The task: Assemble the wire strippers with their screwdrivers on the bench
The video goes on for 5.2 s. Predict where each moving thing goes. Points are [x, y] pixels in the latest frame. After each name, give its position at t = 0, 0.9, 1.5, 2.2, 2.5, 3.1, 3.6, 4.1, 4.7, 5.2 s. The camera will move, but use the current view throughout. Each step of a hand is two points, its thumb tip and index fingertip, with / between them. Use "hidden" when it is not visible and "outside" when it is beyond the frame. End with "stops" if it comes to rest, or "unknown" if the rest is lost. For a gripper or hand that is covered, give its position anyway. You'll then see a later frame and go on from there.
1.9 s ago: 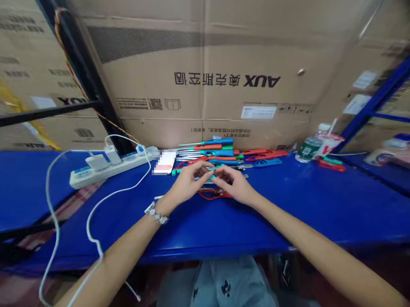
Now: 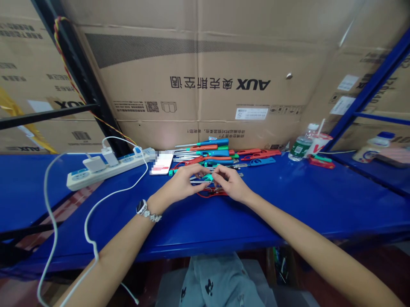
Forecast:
red tool body with long metal tube: [213, 193] [207, 194] stops
green plastic trigger piece: [208, 177] [206, 191] [206, 192] [207, 193] [205, 191] stops
left hand: [210, 182]/[212, 176] [204, 188]/[207, 191] [204, 189]/[205, 192] [202, 191]/[204, 191] [200, 191]/[204, 189] [198, 192]/[200, 194] stops
right hand: [210, 175]/[216, 182] [213, 187]/[214, 187] [212, 187]/[214, 187] [210, 187]/[212, 185] [204, 193]/[207, 192] [206, 190]/[208, 192] stops

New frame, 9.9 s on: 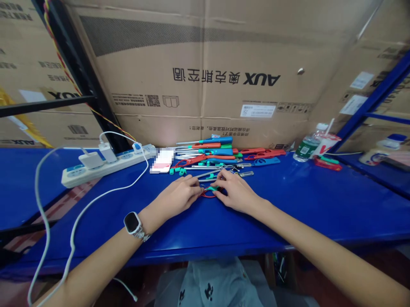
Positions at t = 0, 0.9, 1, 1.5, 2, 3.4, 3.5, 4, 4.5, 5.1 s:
red tool body with long metal tube: [209, 194] [209, 195] [208, 194] [209, 193] [209, 192] [223, 190] stops
left hand: [200, 193]/[202, 197] [193, 194]/[201, 195] [193, 194]/[201, 192] [194, 192]/[199, 193] [195, 190]/[198, 192] [220, 196]/[219, 188] [220, 194]/[219, 189] [232, 176]/[230, 176] [255, 163]/[255, 160] [249, 155]/[251, 154]
right hand: [213, 191]/[211, 188] [212, 193]/[215, 191] [212, 193]/[215, 191] [212, 192]/[215, 190] [212, 192]/[216, 190] [230, 178]/[227, 183] [234, 180]/[231, 184] [248, 174]/[241, 173] [265, 166]/[260, 158] [271, 156]/[261, 152]

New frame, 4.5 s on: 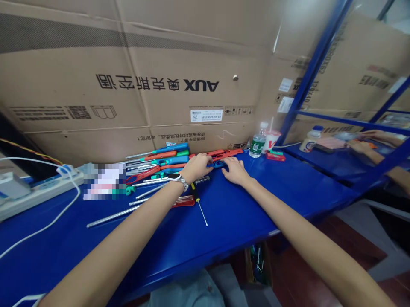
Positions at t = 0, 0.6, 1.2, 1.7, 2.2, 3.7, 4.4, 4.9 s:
red tool body with long metal tube: [179, 202] [179, 202] [179, 202] [179, 202] [179, 202] [170, 206] [174, 203] [171, 206]
red plastic handle cover: [217, 153] [217, 153] [218, 156] [202, 160] [140, 179] [173, 201] [176, 200] [174, 204]
left hand: [211, 168]/[212, 165] [208, 160]/[211, 159] [209, 163]/[213, 161] [195, 162]/[197, 161] [129, 187]/[131, 178] [159, 217]/[160, 203] [168, 213]/[166, 204] [165, 216]/[166, 203]
right hand: [223, 169]/[219, 162] [228, 158]/[221, 156] [222, 160]/[218, 156] [202, 163]/[196, 160] [148, 179]/[143, 178] [174, 209]/[172, 201] [176, 208]/[174, 201] [170, 214]/[169, 205]

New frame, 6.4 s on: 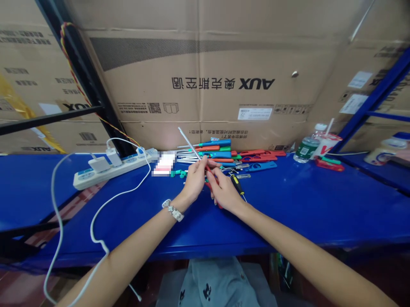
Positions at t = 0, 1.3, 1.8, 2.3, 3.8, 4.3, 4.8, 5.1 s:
red tool body with long metal tube: [209, 177] [199, 187] [194, 176] [190, 187] [179, 184] [176, 185] [165, 174] [159, 181]
red plastic handle cover: [209, 178] [201, 192] [183, 194] [169, 196] [158, 193] [155, 194] [150, 195] [147, 196]
left hand: [210, 153]/[215, 167] [199, 144]/[193, 161] [203, 176]/[198, 181] [210, 186]/[205, 188] [201, 181]/[194, 183] [198, 180]/[194, 181] [183, 169]/[179, 174] [180, 171]/[176, 178]
right hand: [205, 173]/[207, 181] [201, 181]/[207, 199] [211, 180]/[213, 182] [223, 172]/[224, 178] [216, 178]/[216, 179] [211, 180]/[211, 180] [218, 168]/[214, 168] [202, 167]/[201, 168]

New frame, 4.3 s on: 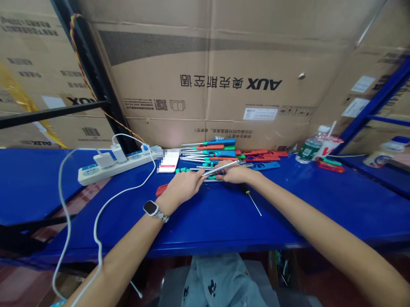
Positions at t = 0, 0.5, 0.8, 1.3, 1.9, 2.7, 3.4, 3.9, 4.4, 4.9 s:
red tool body with long metal tube: [183, 182] [172, 171] [166, 178] [172, 180] [177, 184] [183, 183] [188, 183] [209, 171] [213, 171] [228, 180]
red plastic handle cover: [162, 190] [157, 191] [154, 192] [149, 193] [157, 192] [164, 191] [168, 193] [204, 173] [209, 174] [230, 189]
small green plastic collar: hidden hidden hidden [211, 151] [229, 164] [212, 172] [219, 168] [223, 166] [229, 161] [223, 157]
left hand: [205, 177]/[200, 179] [190, 166]/[185, 171] [187, 168]/[182, 175] [194, 172]/[188, 179] [200, 178]/[194, 183] [205, 177]/[201, 176] [203, 180]/[207, 170] [201, 177]/[201, 164] [204, 180]/[200, 180] [210, 192]/[199, 202]
right hand: [217, 178]/[216, 178] [224, 166]/[220, 166] [207, 165]/[205, 165] [210, 159]/[206, 157] [228, 159]/[232, 164] [208, 174]/[211, 172] [202, 177]/[207, 177] [224, 163]/[224, 163] [221, 159]/[220, 163] [219, 171]/[217, 176]

